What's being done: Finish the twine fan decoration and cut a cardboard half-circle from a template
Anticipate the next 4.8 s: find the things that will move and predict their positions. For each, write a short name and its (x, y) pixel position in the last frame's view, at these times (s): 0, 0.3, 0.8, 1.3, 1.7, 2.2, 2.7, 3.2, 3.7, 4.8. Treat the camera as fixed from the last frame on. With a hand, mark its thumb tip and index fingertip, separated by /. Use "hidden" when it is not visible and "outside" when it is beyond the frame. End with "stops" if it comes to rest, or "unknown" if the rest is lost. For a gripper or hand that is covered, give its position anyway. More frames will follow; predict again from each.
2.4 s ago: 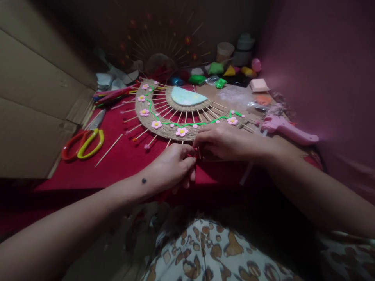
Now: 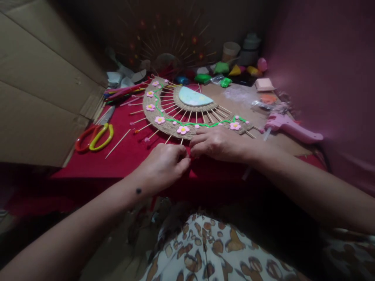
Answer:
twine fan with pink flowers: (186, 111) (186, 109) (180, 108) (179, 108) (185, 110) (190, 110) (189, 110) stops
red pipe cleaner: hidden (166, 196) (156, 176) (174, 151) (172, 149) (173, 150) stops
left hand: (190, 159)/(188, 167) (192, 155)/(188, 165) (172, 146)/(173, 154) (176, 161)/(176, 167) (172, 156)/(172, 158) (178, 159)/(177, 160) (177, 165)/(178, 160) (170, 156)/(174, 155) (170, 158)/(174, 158) (174, 159)/(177, 160)
right hand: (196, 150)/(196, 159) (194, 145)/(192, 154) (179, 145)/(180, 151) (182, 144)/(182, 152) (181, 147)/(186, 155) (181, 147)/(183, 155) (180, 145)/(179, 152) (179, 147)/(180, 154) (178, 152)/(173, 155) (179, 153)/(178, 159)

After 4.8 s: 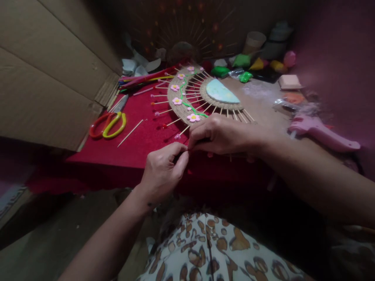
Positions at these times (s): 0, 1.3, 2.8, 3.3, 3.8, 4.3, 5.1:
red pipe cleaner: (187, 148) (191, 146) (191, 147) (191, 148) (194, 146) (196, 148) (192, 143)
left hand: (187, 153)/(190, 155) (191, 151)/(190, 154) (189, 149)/(190, 154) (189, 154)/(193, 152) (195, 154)/(193, 147) (193, 151)/(193, 158) (191, 149)/(190, 154)
right hand: (194, 148)/(192, 155) (198, 143)/(192, 149) (196, 147)/(195, 152) (196, 149)/(194, 154) (200, 141)/(197, 146) (201, 141)/(202, 147) (199, 141)/(195, 147)

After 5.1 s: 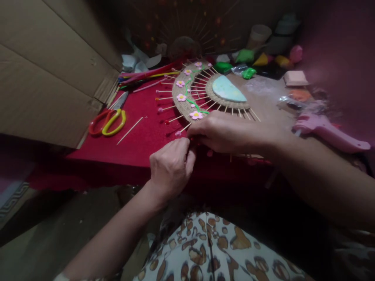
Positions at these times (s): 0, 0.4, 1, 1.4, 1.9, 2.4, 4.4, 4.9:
red and yellow scissors: (112, 116) (112, 116) (112, 116) (112, 116) (112, 116) (112, 116) hidden (144, 167)
red pipe cleaner: (192, 141) (191, 142) (185, 138) (188, 145) (188, 145) (190, 144) (183, 118) (188, 117)
right hand: (199, 140)/(195, 146) (200, 144)/(191, 145) (193, 146)/(193, 154) (199, 145)/(198, 154) (197, 145)/(198, 151) (196, 143)/(198, 149) (194, 135)/(198, 136) (194, 134)/(198, 135)

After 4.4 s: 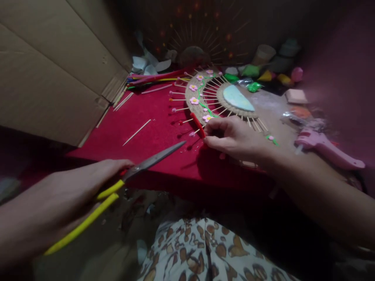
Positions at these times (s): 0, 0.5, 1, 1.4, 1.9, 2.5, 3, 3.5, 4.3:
red and yellow scissors: hidden (156, 171) (168, 165) (168, 160) (140, 131) (121, 116) stops
red pipe cleaner: (198, 125) (203, 125) (200, 126) (201, 119) (242, 78) (244, 152) (251, 193) (242, 165) (245, 158)
right hand: (207, 143)/(212, 144) (208, 142)/(212, 143) (208, 139)/(213, 143) (209, 134)/(213, 139) (234, 107)/(239, 107) (258, 163)/(264, 160) (270, 198)/(268, 195) (249, 163)/(249, 167) (254, 161)/(249, 168)

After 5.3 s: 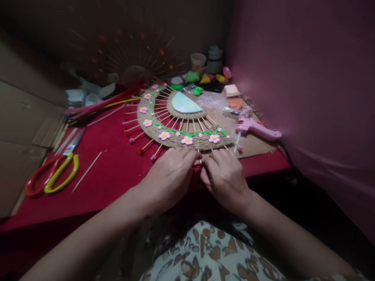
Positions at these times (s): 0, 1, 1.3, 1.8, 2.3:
red pipe cleaner: (200, 165) (252, 168) (245, 173) (255, 170) (310, 136)
left hand: (192, 165)/(197, 164) (204, 161)/(200, 164) (206, 162)/(201, 165) (207, 156)/(219, 155) (226, 154)/(240, 151)
right hand: (204, 164)/(204, 166) (228, 165)/(225, 163) (223, 167)/(218, 162) (235, 162)/(229, 154) (280, 136)/(274, 131)

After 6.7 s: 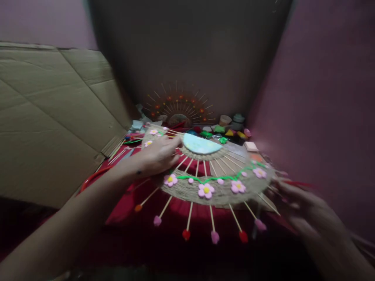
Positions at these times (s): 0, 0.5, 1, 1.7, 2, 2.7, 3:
twine fan with pink flowers: (200, 161) (174, 161) (177, 158) stops
left hand: (178, 156)/(180, 152) (163, 161)/(164, 157) (225, 165)/(226, 167) (222, 159)/(222, 162) (222, 160)/(222, 161) (222, 159)/(221, 162) (224, 162)/(223, 163)

